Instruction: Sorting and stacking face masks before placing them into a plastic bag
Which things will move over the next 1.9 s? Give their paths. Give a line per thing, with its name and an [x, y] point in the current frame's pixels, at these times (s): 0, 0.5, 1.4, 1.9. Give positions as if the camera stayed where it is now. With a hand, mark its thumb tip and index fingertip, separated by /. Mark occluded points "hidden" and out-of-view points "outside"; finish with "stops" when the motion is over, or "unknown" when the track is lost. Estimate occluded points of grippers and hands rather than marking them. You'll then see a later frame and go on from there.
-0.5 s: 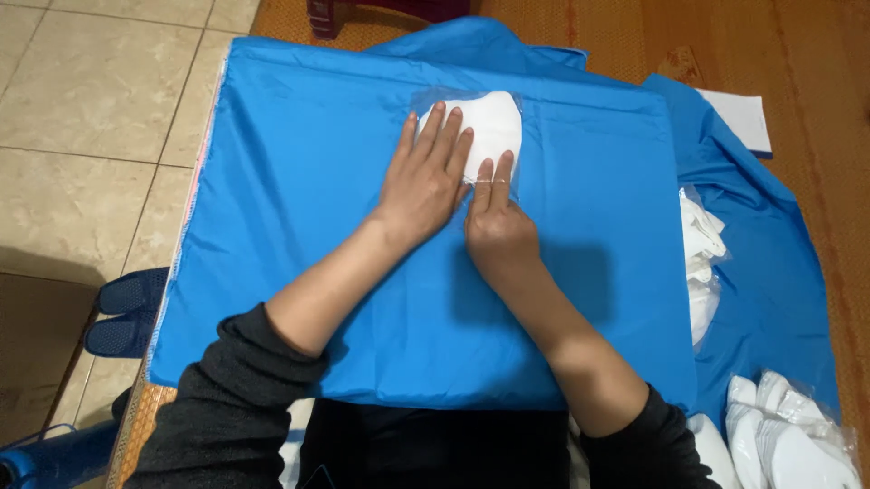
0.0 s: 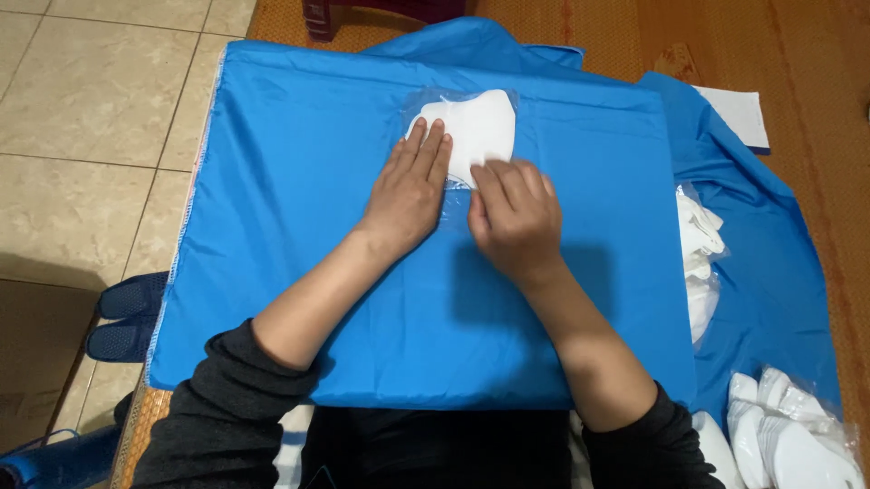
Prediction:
left hand: [434, 176]/[447, 138] [427, 188]/[437, 162] [447, 204]/[442, 196] [432, 185]/[419, 137]
right hand: [473, 186]/[471, 166] [475, 216]/[467, 164] [507, 200]/[504, 195] [510, 192]/[510, 186]

